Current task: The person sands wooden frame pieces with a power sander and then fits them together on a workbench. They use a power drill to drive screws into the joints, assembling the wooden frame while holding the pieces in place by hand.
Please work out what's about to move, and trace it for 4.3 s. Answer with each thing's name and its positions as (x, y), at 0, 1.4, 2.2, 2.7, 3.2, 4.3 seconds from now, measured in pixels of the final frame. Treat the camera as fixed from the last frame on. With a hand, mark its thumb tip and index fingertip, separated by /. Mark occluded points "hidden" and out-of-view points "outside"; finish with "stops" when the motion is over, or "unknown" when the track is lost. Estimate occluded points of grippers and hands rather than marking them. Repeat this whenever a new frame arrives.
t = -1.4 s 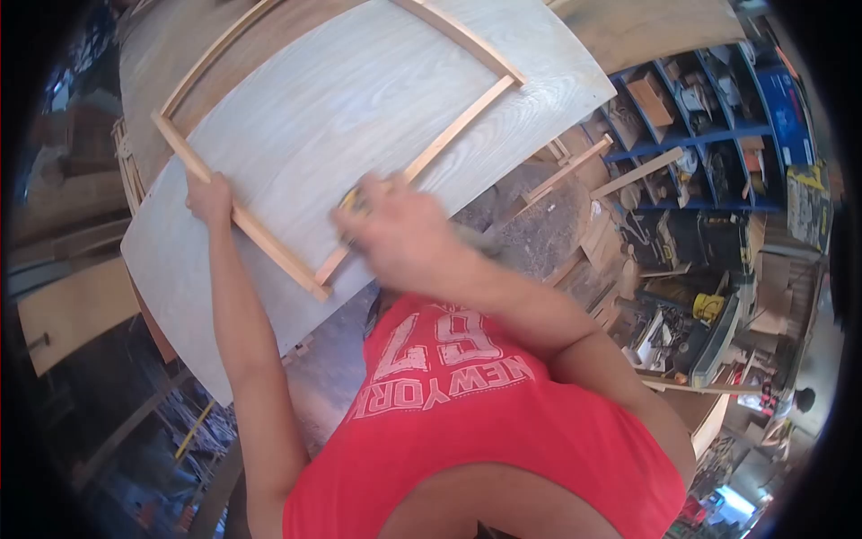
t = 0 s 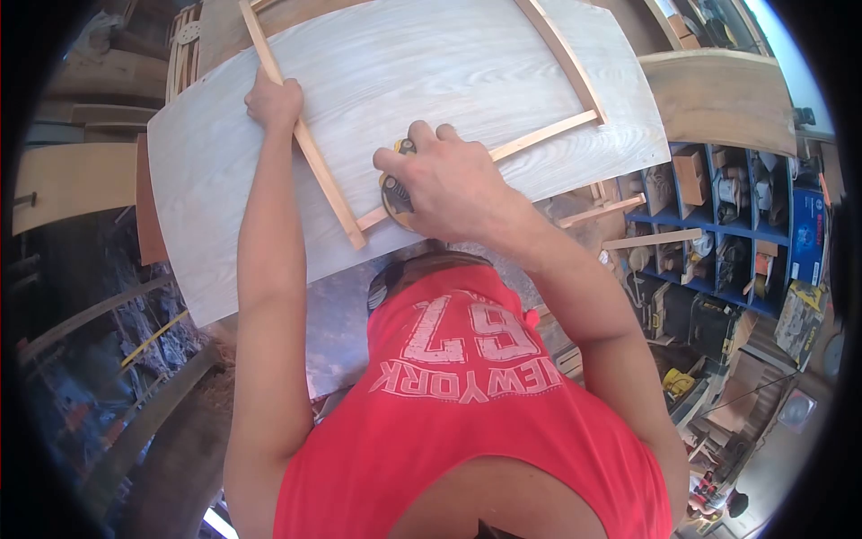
rectangular wooden frame: (424, 88) (421, 69) outside hidden (579, 4) (342, 274)
yellow and black orbital sander: (401, 189) (595, 114) (617, 232) (602, 280) (645, 314) (652, 280)
left hand: (288, 83)/(266, 67) (287, 83)/(264, 64) (224, 38)/(187, 1) unknown
right hand: (410, 203)/(392, 164) (601, 110)/(597, 78) (621, 250)/(640, 201) (609, 297)/(635, 253) (645, 326)/(666, 300) (655, 288)/(665, 261)

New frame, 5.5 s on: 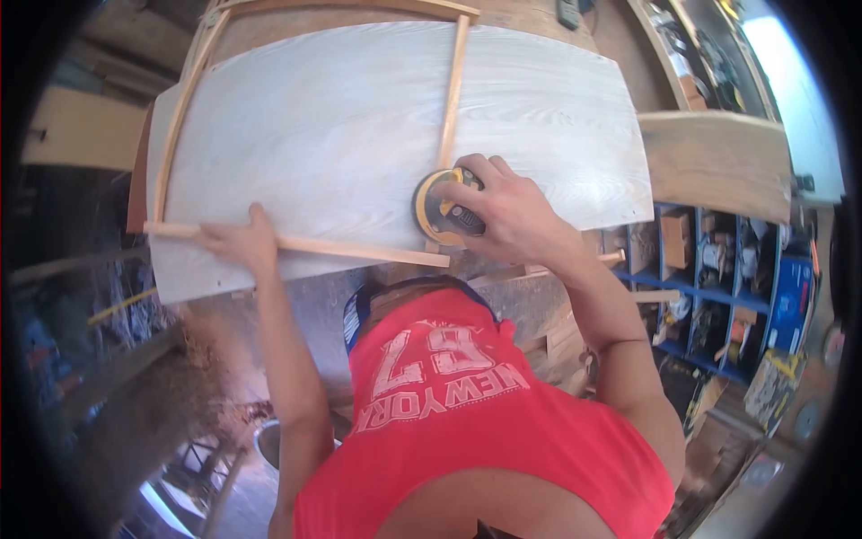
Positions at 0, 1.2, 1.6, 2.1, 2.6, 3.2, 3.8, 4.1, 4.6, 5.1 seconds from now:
yellow and black orbital sander: (450, 206) (460, 112) (477, 33) (479, 34) (427, 193) (427, 200) (453, 95) (477, 29) (443, 129) (432, 171)
left hand: (248, 208)/(197, 225) (236, 210)/(205, 196) (233, 208)/(212, 188) (233, 207)/(215, 188) (232, 209)/(211, 193) (230, 204)/(213, 187) (231, 203)/(214, 185) stops
right hand: (468, 232)/(445, 196) (458, 108)/(441, 75) (479, 18)/outside (478, 25)/(467, 4) (432, 192)/(397, 175) (416, 200)/(380, 189) (444, 85)/(416, 63) (471, 13)/outside (449, 122)/(419, 90) (442, 174)/(426, 130)

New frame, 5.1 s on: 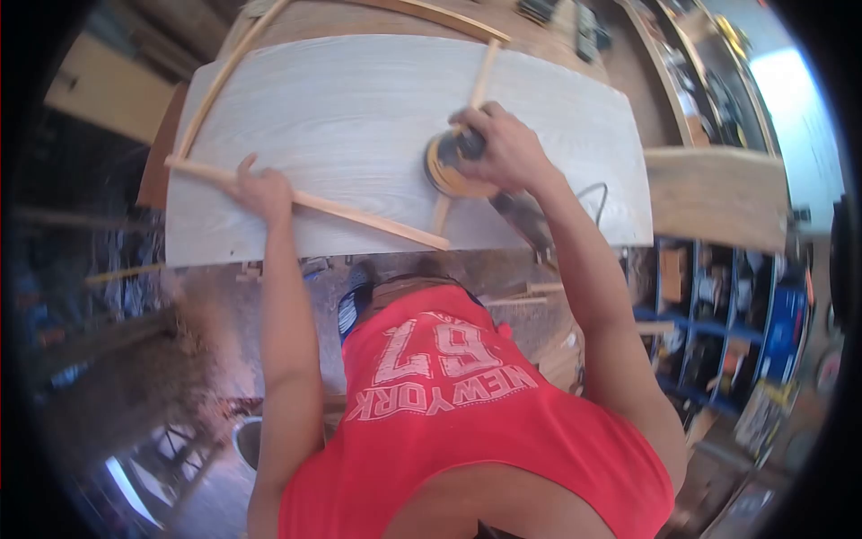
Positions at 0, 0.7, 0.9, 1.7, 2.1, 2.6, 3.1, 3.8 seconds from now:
rectangular wooden frame: (339, 108) (379, 98) (404, 104) (433, 98) (403, 106) (431, 122) (518, 89) (630, 42)
yellow and black orbital sander: (461, 162) (553, 194) (573, 210) (593, 200) (558, 229) (563, 167) (557, 124) (583, 113)
left hand: (264, 171)/(253, 155) (409, 240)/(409, 219) (413, 245)/(414, 224) (397, 216)/(397, 223) (385, 237)/(373, 253) (378, 282)/(374, 289) (432, 166)/(463, 154) outside
right hand: (470, 165)/(459, 126) (560, 210)/(570, 163) (576, 228)/(592, 185) (589, 224)/(616, 172) (554, 261)/(581, 217) (585, 184)/(585, 126) (581, 115)/(579, 79) (608, 122)/(607, 85)

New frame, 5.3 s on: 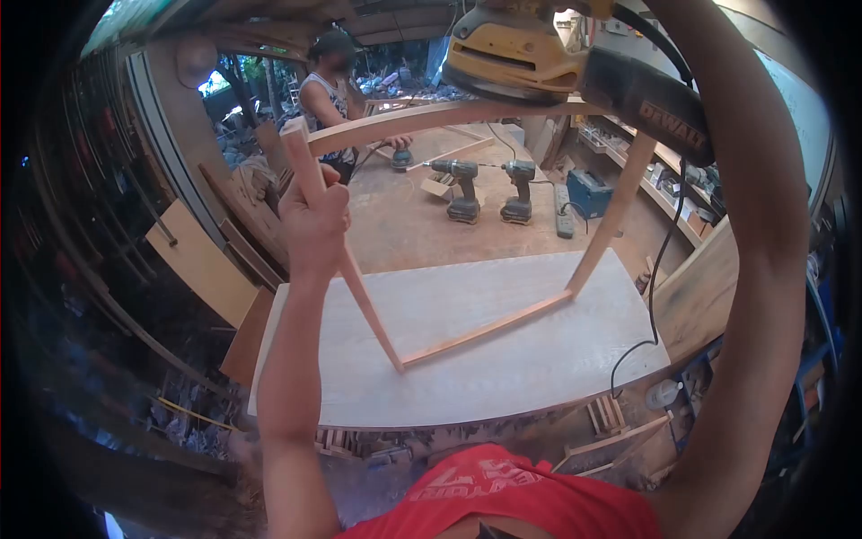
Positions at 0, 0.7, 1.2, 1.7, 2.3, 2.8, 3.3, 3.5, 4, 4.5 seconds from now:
rectangular wooden frame: hidden (455, 211) (454, 216) (463, 200) (473, 203) (479, 197) (473, 200) (463, 203) (446, 215) (450, 222)
yellow and black orbital sander: hidden (394, 72) (425, 70) (546, 64) (604, 69) (603, 65) (583, 66) (573, 66) (417, 88) (495, 85)

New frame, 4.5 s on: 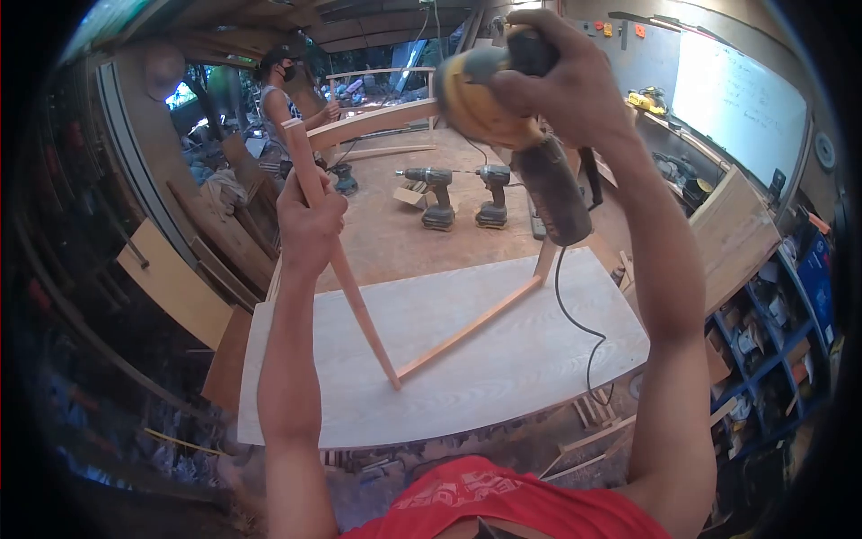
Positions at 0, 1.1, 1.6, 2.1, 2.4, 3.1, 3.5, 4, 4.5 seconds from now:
rectangular wooden frame: (444, 236) (410, 234) (378, 325) (394, 345) (396, 335) (410, 325) (414, 325) (412, 320) (385, 322)
yellow and black orbital sander: (496, 94) (613, 349) (594, 349) (586, 350) (586, 347) (574, 344) (572, 347) (579, 329) (587, 309)
left hand: (339, 196)/(328, 183) (346, 323)/(342, 319) (306, 381)/(307, 383) (318, 375)/(317, 379) (314, 357)/(303, 359) (406, 411)/(398, 399) (414, 416)/(397, 400) (364, 440)/(358, 418) (351, 414)/(350, 400)
right hand: (509, 76)/(515, 21) (619, 344)/(622, 319) (596, 343)/(595, 319) (587, 344)/(590, 316) (587, 341)/(592, 311) (576, 339)/(577, 312) (574, 342)/(574, 313) (581, 324)/(578, 291) (541, 337)/(550, 303)

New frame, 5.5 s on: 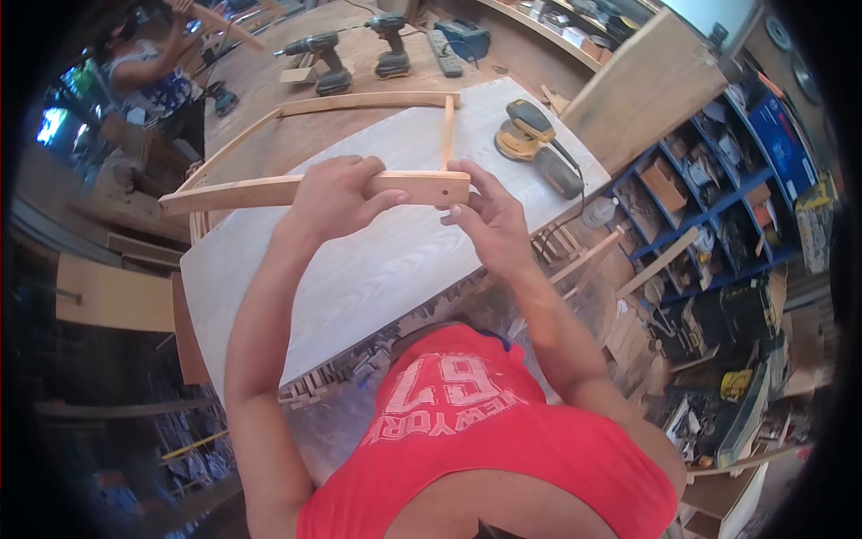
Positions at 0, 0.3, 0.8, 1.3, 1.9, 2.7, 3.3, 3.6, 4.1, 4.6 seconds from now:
rectangular wooden frame: (330, 151) (307, 160) (297, 166) (314, 184) (305, 223) (289, 269) (304, 259) (303, 255) (303, 268) (305, 271)
left hand: (404, 199)/(376, 180) (418, 199)/(385, 186) (426, 199)/(395, 186) (392, 267)/(367, 249) (340, 357)/(322, 334) (271, 424)/(262, 405) (319, 408)/(293, 379) (318, 406)/(291, 377) (309, 414)/(288, 383) (308, 416)/(285, 387)
right hand: (455, 208)/(458, 164) (466, 197)/(467, 162) (472, 191)/(471, 162) (429, 262)/(431, 246) (382, 313)/(383, 285) (359, 339)/(354, 334) (420, 316)/(413, 309) (423, 307)/(414, 302) (420, 345)/(413, 336) (428, 344)/(419, 332)

